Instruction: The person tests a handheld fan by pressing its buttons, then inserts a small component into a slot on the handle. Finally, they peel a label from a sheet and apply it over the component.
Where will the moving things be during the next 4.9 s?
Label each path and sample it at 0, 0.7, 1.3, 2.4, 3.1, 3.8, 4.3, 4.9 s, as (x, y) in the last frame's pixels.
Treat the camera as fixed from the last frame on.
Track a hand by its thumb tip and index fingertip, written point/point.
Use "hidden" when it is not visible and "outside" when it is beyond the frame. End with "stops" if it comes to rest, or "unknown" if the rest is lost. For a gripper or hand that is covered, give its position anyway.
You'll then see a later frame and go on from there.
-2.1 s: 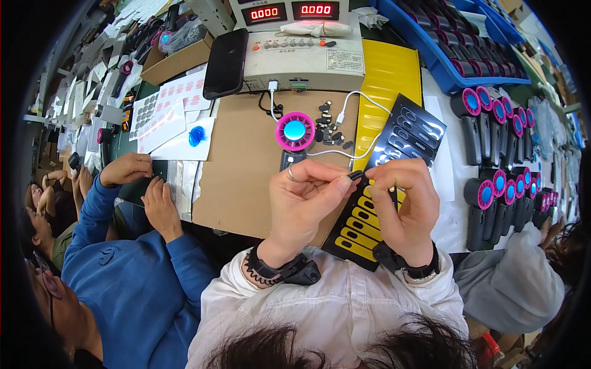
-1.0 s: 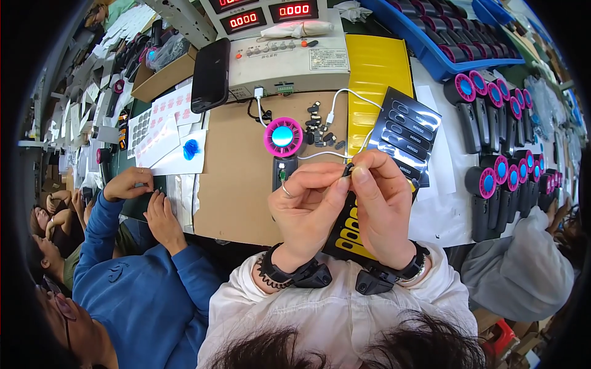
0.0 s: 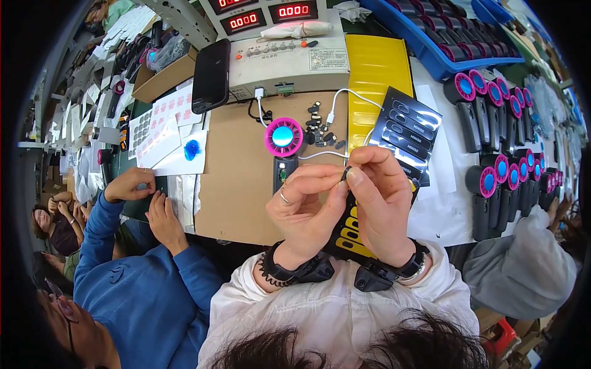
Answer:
left hand: (343, 189)/(336, 180) (337, 184)/(333, 176) (332, 185)/(331, 177) (337, 189)/(338, 173) (349, 187)/(350, 170) (347, 188)/(349, 176) stops
right hand: (353, 175)/(353, 163) (352, 173)/(344, 164) (352, 183)/(356, 165) (363, 178)/(358, 168) (367, 174)/(362, 174) (362, 173)/(358, 176) (365, 173)/(360, 178) (361, 178)/(358, 176)

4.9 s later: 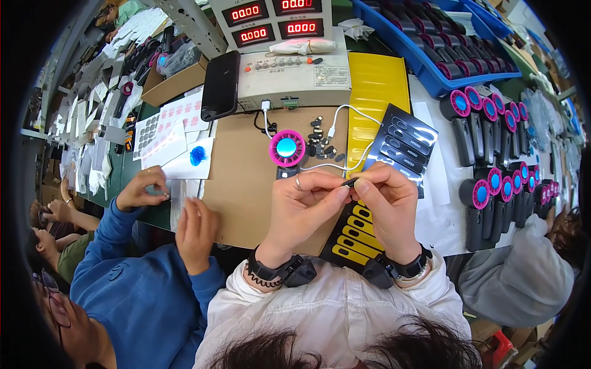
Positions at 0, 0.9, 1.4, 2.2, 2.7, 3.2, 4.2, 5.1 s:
handheld fan with pink head and dark handle: (288, 168) (288, 168) (288, 168) (288, 168) (286, 173) (337, 167) (348, 167) (350, 165)
small black oval button component: (350, 182) (343, 213) (338, 201) (342, 199) (344, 198) (357, 189) (353, 183) (351, 184)
left hand: (342, 197)/(346, 182) (339, 197)/(341, 215) (323, 186)/(331, 207) (302, 189)/(299, 197) (300, 188)/(279, 170) (352, 194)/(336, 158) (357, 199)/(346, 156) (349, 196)/(347, 159)
right hand: (358, 186)/(356, 184) (360, 215)/(356, 194) (346, 210)/(341, 189) (349, 207)/(341, 197) (352, 200)/(347, 191) (365, 189)/(361, 181) (361, 186)/(356, 177) (361, 192)/(353, 174)

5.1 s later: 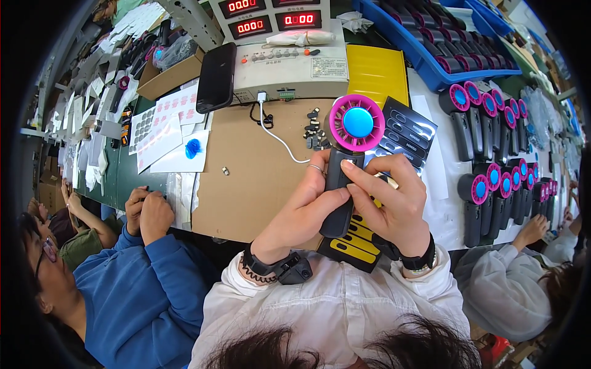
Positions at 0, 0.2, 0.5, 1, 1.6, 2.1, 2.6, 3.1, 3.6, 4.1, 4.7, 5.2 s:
handheld fan with pink head and dark handle: (347, 157) (347, 156) (349, 157) (352, 159) (351, 158) (318, 147) (354, 165) (352, 166) (353, 165) (354, 166) (354, 165) (349, 157)
small black oval button component: (348, 176) (347, 176) (347, 177) hidden hidden (317, 164) (351, 178) (351, 178) (351, 178) (352, 179) (353, 178) (350, 171)
black MINISO label: hidden hidden hidden hidden hidden (384, 200) (383, 199) (382, 199) (382, 195) (383, 196) (388, 196) (400, 201)
left hand: (346, 189)/(345, 150) (343, 185)/(342, 149) (345, 187)/(347, 154) (350, 187)/(350, 156) (349, 182)/(350, 157) (295, 151)/(329, 151) (333, 166)/(358, 167) (334, 165)/(357, 168) (335, 165)/(357, 168) (335, 166)/(357, 169) (336, 164)/(358, 166) (329, 158)/(362, 161)
right hand: (359, 184)/(350, 166) (362, 185)/(351, 168) (373, 179)/(391, 127) (357, 171)/(381, 110) (359, 170)/(380, 112) (415, 194)/(416, 172) (379, 215)/(390, 198) (381, 210)/(390, 195) (381, 204)/(391, 192) (385, 207)/(392, 196) (390, 208)/(396, 195) (395, 208)/(400, 190)

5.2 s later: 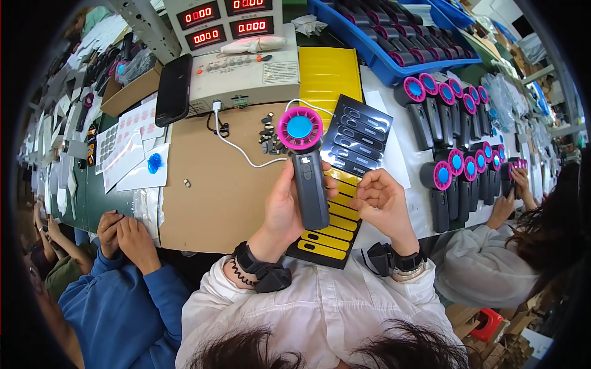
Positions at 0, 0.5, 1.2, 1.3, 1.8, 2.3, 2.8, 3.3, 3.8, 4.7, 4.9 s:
handheld fan with pink head and dark handle: (306, 159) (304, 153) (302, 148) (302, 146) (299, 151) (297, 157) (297, 160) (296, 162) (295, 162) (295, 165) (292, 161)
black MINISO label: (362, 196) (364, 182) (378, 173) (379, 170) (340, 179) (317, 181) stops
left hand: (286, 161)/(320, 162) (280, 157)/(318, 156) (279, 154)/(317, 149) (278, 153)/(317, 146) (274, 156)/(311, 143) (271, 161)/(314, 144) (270, 165)/(315, 146) (276, 174)/(314, 148) (289, 175)/(310, 147) (290, 174)/(311, 154) (285, 173)/(309, 152)
right hand: (358, 204)/(361, 186) (363, 194)/(357, 164) (371, 187)/(350, 173) (370, 182)/(351, 171) (345, 198)/(350, 168) (329, 209)/(326, 180) (326, 212)/(324, 182) stops

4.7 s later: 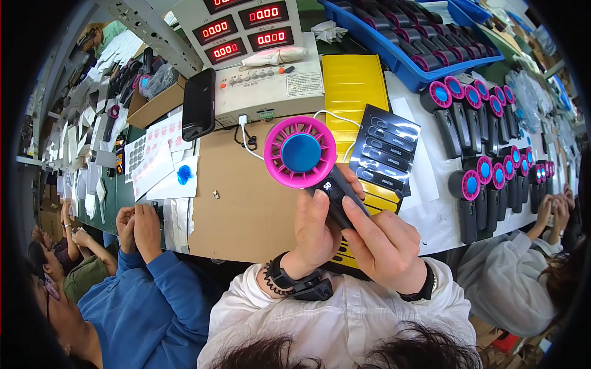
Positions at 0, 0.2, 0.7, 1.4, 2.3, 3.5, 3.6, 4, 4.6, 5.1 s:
handheld fan with pink head and dark handle: (321, 182) (318, 178) (320, 179) (321, 181) (322, 182) (315, 176) (316, 175) (313, 170) stops
small black oval button component: (336, 197) (334, 193) (336, 193) (338, 195) (338, 196) hidden hidden hidden hidden (324, 183)
black MINISO label: (340, 204) (339, 200) (340, 200) (343, 203) (342, 202) (335, 197) (335, 196) (337, 197) (331, 191) (331, 190)
left hand: (316, 192)/(338, 169) (311, 191)/(335, 167) (315, 191)/(335, 167) (325, 197)/(340, 167) (325, 195)/(339, 167) (322, 178)/(330, 158) (322, 176)/(329, 156) (316, 169)/(325, 153) (307, 172)/(317, 150) (328, 191)/(319, 145)
right hand: (348, 229)/(349, 200) (350, 229)/(351, 199) (351, 228)/(350, 201) (353, 229)/(352, 202) (351, 227)/(350, 200) (338, 225)/(339, 198) (338, 225)/(339, 198) (346, 222)/(350, 196) (349, 215)/(344, 198) (354, 216)/(344, 196)

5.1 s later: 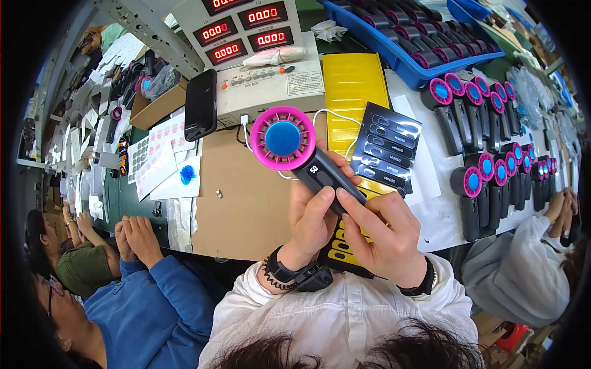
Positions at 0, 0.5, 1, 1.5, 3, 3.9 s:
left hand: (328, 189)/(319, 143) (338, 190)/(325, 145) (337, 188)/(325, 150) (322, 177)/(322, 153) (333, 177)/(336, 150) (322, 169)/(333, 149)
right hand: (354, 214)/(344, 194) (354, 217)/(346, 196) (344, 222)/(344, 201) (335, 224)/(334, 202) (336, 223)/(342, 205) (333, 222)/(337, 206)

